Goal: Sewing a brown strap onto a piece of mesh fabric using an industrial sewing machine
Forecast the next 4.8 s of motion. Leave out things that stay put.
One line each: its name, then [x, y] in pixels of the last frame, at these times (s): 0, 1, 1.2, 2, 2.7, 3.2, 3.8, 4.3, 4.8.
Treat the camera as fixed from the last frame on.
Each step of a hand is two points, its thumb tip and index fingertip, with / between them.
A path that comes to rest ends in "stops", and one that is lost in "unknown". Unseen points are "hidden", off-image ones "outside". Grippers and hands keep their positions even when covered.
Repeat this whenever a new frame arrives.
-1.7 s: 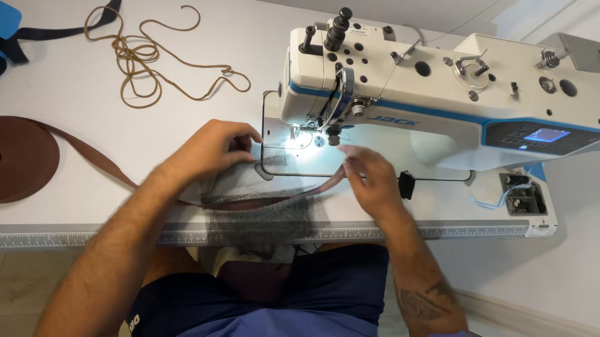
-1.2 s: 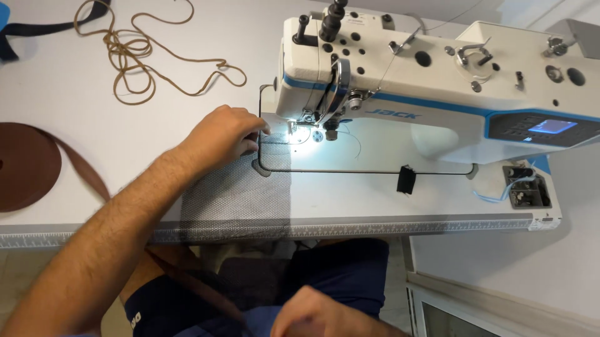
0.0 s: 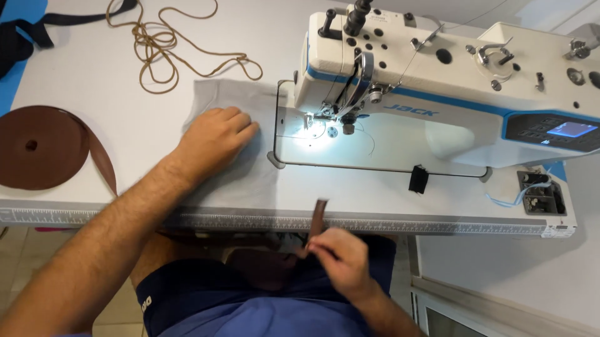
black mesh fabric piece: [230, 154] [234, 143] [258, 195] [262, 193] [261, 185] [261, 185] [258, 185] [253, 188] [260, 186]
brown strap: [316, 227] [332, 218] [322, 205] [315, 194] [312, 188] [309, 188] stops
left hand: [244, 134]/[251, 129] [188, 176]/[210, 159] [260, 265]/[276, 245] [285, 190]/[287, 164] [279, 178]/[291, 159] [282, 186]/[299, 160] stops
right hand: [310, 247]/[311, 245] [322, 238]/[324, 235] [315, 218]/[315, 214] [309, 188]/[314, 175] [306, 191]/[303, 172] [305, 190]/[304, 171] [302, 193]/[304, 174] [301, 190]/[305, 164] [304, 188]/[307, 169]

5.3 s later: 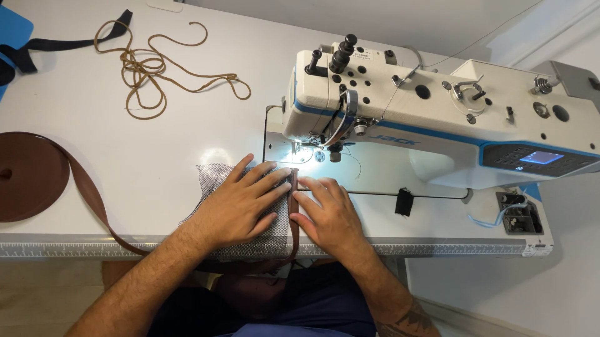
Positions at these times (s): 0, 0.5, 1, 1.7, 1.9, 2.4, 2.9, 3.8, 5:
black mesh fabric piece: [244, 211] [244, 212] [243, 213] [249, 202] [250, 201] [250, 202] [248, 197] stops
brown strap: [294, 212] [294, 211] [294, 211] [302, 193] [301, 192] [301, 191] [302, 194] [301, 214] [302, 205]
left hand: [275, 215]/[289, 186] [276, 218]/[289, 187] [279, 219]/[288, 188] [285, 199]/[293, 171] [285, 195]/[293, 169] [287, 194]/[292, 169] [282, 214]/[291, 176] [288, 218]/[295, 198] [288, 219]/[296, 196]
right hand: [291, 213]/[293, 192] [289, 217]/[289, 187] [287, 221]/[289, 184] [291, 198]/[295, 162] [290, 197]/[295, 160] [289, 199]/[296, 160] [309, 219]/[297, 207] [302, 262]/[297, 247] [315, 195]/[307, 187]

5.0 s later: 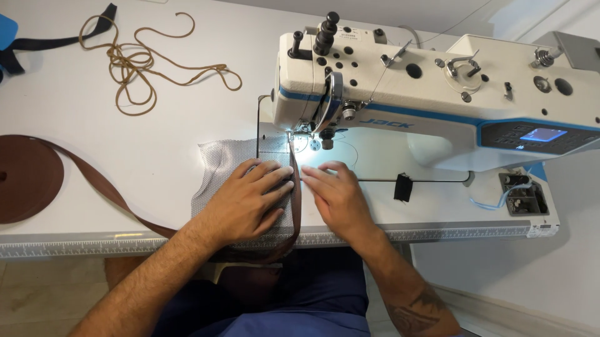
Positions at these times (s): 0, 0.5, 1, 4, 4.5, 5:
black mesh fabric piece: [242, 192] [243, 193] [243, 194] [215, 171] stops
brown strap: [296, 195] [297, 197] [297, 199] [29, 185] [29, 185] [269, 212]
left hand: [283, 209]/[290, 186] [284, 213]/[288, 188] [288, 222]/[288, 185] unknown

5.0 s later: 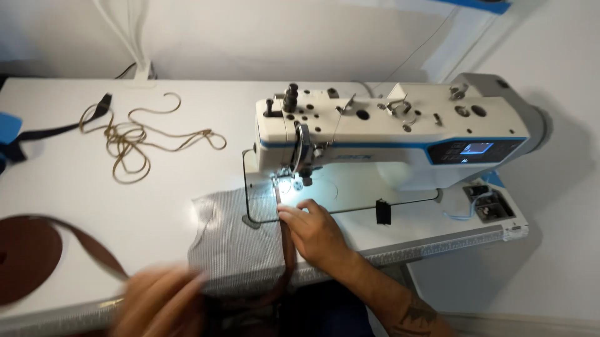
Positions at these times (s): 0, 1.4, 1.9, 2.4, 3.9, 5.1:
black mesh fabric piece: [238, 239] [247, 240] [248, 239] [246, 236] [249, 237] [250, 234]
brown strap: [288, 243] [293, 227] [294, 226] [294, 223] [295, 219] [294, 214]
left hand: [228, 281]/[238, 257] [271, 206]/[281, 191] [272, 205]/[282, 191] [273, 205]/[284, 190] [277, 209]/[283, 196] [281, 206]/[281, 191]

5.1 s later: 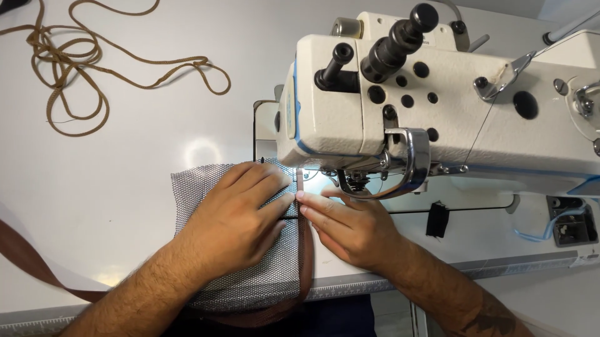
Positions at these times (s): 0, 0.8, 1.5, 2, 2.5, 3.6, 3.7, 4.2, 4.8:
left hand: [287, 220]/[292, 198] [289, 220]/[294, 197] [296, 222]/[301, 186] [295, 221]/[301, 187] [296, 224]/[300, 188] [295, 222]/[301, 188] [295, 221]/[302, 188] [294, 217]/[301, 184] [292, 221]/[300, 179]
right hand: [313, 220]/[300, 210] [317, 214]/[303, 206] [346, 209]/[342, 192] [339, 211]/[345, 192] [342, 208]/[345, 190] [339, 215]/[341, 200] [340, 213]/[340, 200] [339, 213]/[338, 200] [325, 213]/[320, 206]

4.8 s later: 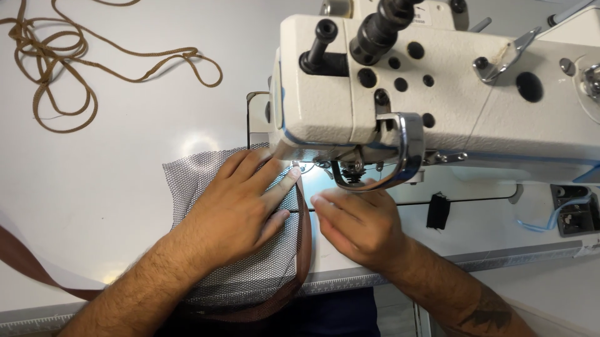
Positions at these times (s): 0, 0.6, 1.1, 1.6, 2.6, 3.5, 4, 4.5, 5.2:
brown strap: [304, 232] [306, 229] [308, 238] [306, 249] [300, 248] [299, 244] [299, 244] stops
left hand: [288, 214]/[295, 172] [275, 287]/[282, 242] [196, 332]/[206, 308] outside outside outside outside/[5, 190] unknown
right hand: [320, 206]/[315, 199] [325, 263]/[311, 253] [329, 279]/[317, 265] [310, 304]/[307, 279] [299, 311]/[303, 287] [299, 310]/[302, 288] [299, 314]/[302, 289] stops

